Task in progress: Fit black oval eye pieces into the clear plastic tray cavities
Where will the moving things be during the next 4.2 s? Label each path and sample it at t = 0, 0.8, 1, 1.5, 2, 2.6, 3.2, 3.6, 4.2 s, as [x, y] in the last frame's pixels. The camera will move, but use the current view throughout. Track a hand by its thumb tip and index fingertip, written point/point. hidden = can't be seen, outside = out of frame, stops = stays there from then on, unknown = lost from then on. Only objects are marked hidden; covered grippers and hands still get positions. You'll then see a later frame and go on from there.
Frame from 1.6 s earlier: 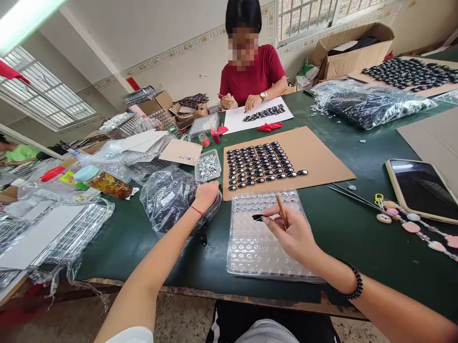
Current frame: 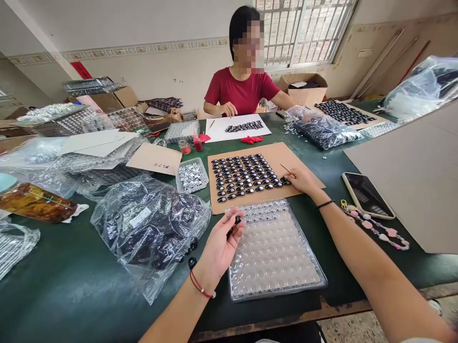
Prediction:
wooden pick-up stick: [288, 171] [314, 162] [296, 185] [287, 200] [298, 217] [296, 219] [295, 214] [281, 226] [281, 230]
black oval eye piece: [237, 220] [253, 228] [253, 223] [254, 234] [248, 234] [253, 230] hidden hidden [246, 231]
left hand: [235, 219]/[236, 209] [254, 227]/[252, 218] [252, 223]/[253, 220] [258, 225]/[255, 233] [262, 231]/[257, 220] [261, 232]/[260, 227] [217, 196]/[222, 193] [255, 232]/[260, 222] [255, 227]/[255, 234]
right hand: [287, 176]/[284, 176] [305, 165]/[292, 171] [289, 185]/[281, 197] [277, 203]/[281, 213] [278, 218]/[274, 224] [276, 226]/[271, 229] [278, 219]/[274, 226] [267, 228]/[265, 230] [266, 231]/[263, 233]

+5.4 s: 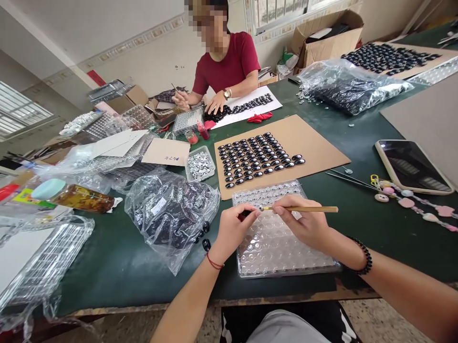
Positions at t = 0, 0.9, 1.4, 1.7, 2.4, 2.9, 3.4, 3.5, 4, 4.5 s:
wooden pick-up stick: [301, 209] [291, 219] [290, 220] [290, 220] [291, 223] [273, 203] [283, 179] [290, 147] [293, 143] [314, 138]
black oval eye piece: [245, 214] [255, 216] [255, 215] [256, 215] [254, 214] [258, 215] [271, 193] [278, 160] [293, 152] [294, 151]
black oval eye piece: hidden hidden hidden hidden hidden hidden hidden [225, 213] [238, 199] [241, 208]
left hand: [258, 211]/[257, 213] [265, 219]/[264, 210] [263, 218]/[264, 210] [264, 219]/[264, 210] [256, 211]/[260, 208] [262, 214]/[261, 207] [242, 204]/[247, 198] [223, 199]/[223, 197] [236, 203]/[236, 192] [230, 197]/[230, 203]
right hand: [277, 210]/[275, 212] [271, 217]/[269, 220] [271, 218]/[269, 220] [271, 218]/[269, 221] [270, 220]/[267, 222] [272, 210]/[267, 212] [273, 191]/[270, 189] [282, 162]/[281, 160] [295, 148]/[293, 149] [308, 134]/[297, 151]

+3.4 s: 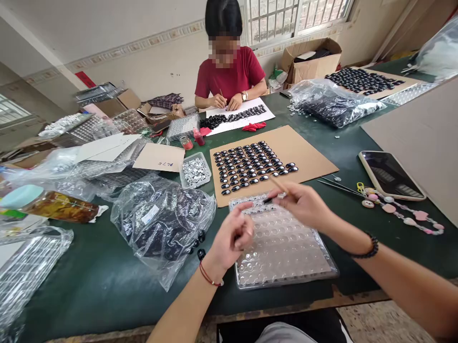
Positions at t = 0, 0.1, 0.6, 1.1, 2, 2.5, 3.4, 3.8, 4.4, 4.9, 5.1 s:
wooden pick-up stick: [281, 187] [286, 156] [287, 152] [307, 148] [296, 214] [303, 225] [287, 222] [275, 225] [285, 227] [293, 223] [301, 219]
black oval eye piece: [268, 200] [275, 169] [287, 161] stops
black oval eye piece: hidden [224, 221] [235, 207] [239, 216] [248, 236] [246, 234] [236, 229] [246, 231] [238, 224] [233, 219] [241, 219]
left hand: [241, 212]/[246, 206] [221, 206]/[222, 204] [234, 210]/[234, 199] [228, 205]/[228, 211] [266, 232]/[266, 224] [262, 227]/[263, 221] [252, 220]/[254, 213] [258, 226]/[264, 223] [251, 219]/[252, 225] [245, 212]/[243, 211] [253, 218]/[251, 219]
right hand: [271, 199]/[268, 196] [279, 170]/[277, 168] [289, 157]/[287, 158] [302, 145]/[292, 161] [276, 221]/[275, 226] [279, 227]/[281, 234] [273, 225]/[273, 231] [269, 227]/[270, 230] [270, 226]/[267, 226] [274, 220]/[274, 225] [279, 216]/[277, 218]

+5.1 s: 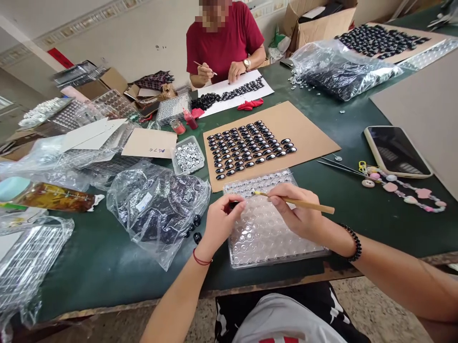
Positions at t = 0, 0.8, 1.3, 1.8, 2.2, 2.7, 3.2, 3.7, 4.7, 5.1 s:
wooden pick-up stick: [295, 202] [284, 212] [279, 228] [268, 198] [269, 203] [267, 204] [316, 122] [284, 127] [279, 174] [281, 187]
black oval eye piece: [233, 204] [246, 208] [247, 210] [248, 209] [256, 215] [253, 217] [290, 140] [283, 136] stops
black oval eye piece: [198, 238] [198, 238] [198, 238] [198, 238] [198, 238] [197, 233] [196, 228] [195, 223] [220, 209] [230, 207]
left hand: [245, 202]/[244, 203] [255, 213]/[255, 203] [250, 208]/[256, 203] [249, 209]/[254, 204] [241, 226]/[241, 206] [203, 230]/[196, 219] [203, 220]/[202, 215] [205, 217]/[203, 212] [227, 188]/[231, 186] [250, 202]/[248, 208]
right hand: [272, 200]/[270, 202] [267, 214]/[263, 217] [260, 222]/[260, 224] [261, 207]/[264, 212] [259, 214]/[254, 212] [257, 216]/[253, 215] [292, 142]/[289, 138] [283, 133]/[283, 134] [267, 175]/[268, 186] [264, 191]/[265, 195]

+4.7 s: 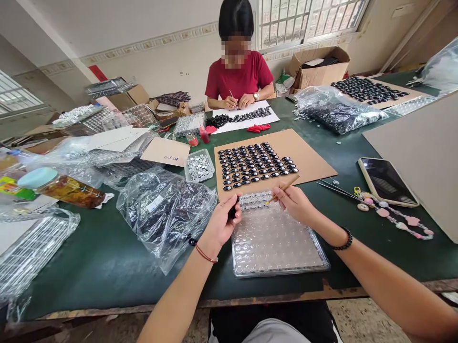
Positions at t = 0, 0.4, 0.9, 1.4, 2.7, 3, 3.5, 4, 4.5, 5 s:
wooden pick-up stick: [284, 189] [285, 200] [283, 218] [293, 215] [297, 208] [299, 206] [302, 195] [301, 203] [301, 203] [300, 211]
black oval eye piece: [232, 212] [241, 212] [247, 219] [247, 215] [240, 212] [246, 217] [242, 213] [239, 209] [252, 219] [255, 218]
left hand: [238, 196]/[241, 195] [257, 210]/[254, 217] [259, 215]/[264, 219] [259, 213]/[259, 223] [255, 208]/[257, 207] [260, 214]/[262, 207] [233, 186]/[237, 186] [252, 203]/[250, 204] [268, 219]/[266, 222] [269, 222]/[269, 215]
right hand: [274, 188]/[274, 199] [271, 202]/[270, 207] [268, 218]/[267, 221] [272, 215]/[268, 217] [279, 207]/[275, 212] [285, 205]/[276, 211] [294, 194]/[283, 201] [288, 204]/[278, 211] [288, 204]/[279, 210] [285, 212]/[277, 217]

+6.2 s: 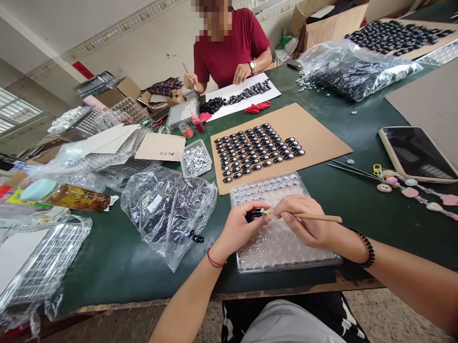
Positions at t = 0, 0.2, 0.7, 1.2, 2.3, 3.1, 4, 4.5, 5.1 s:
wooden pick-up stick: [305, 216] [300, 216] [295, 220] [295, 220] [292, 226] [292, 227] [292, 201] [276, 189] [280, 186]
black oval eye piece: [255, 213] [256, 214] [256, 213] [255, 213] [258, 211] [255, 210] [253, 212] [255, 211] [263, 208]
left hand: [270, 217]/[272, 209] [271, 217]/[272, 209] [268, 215]/[271, 207] [267, 215]/[270, 208] [255, 206]/[268, 206] [255, 213]/[267, 204] [259, 213]/[266, 207] [264, 210]/[268, 200] [265, 212]/[266, 202]
right hand: [284, 215]/[276, 220] [279, 215]/[274, 222] [276, 217]/[269, 221] [276, 217]/[271, 221] [272, 223]/[268, 224] [272, 222]/[266, 223] [275, 203]/[271, 212] [267, 205]/[267, 203] [269, 206]/[268, 198]

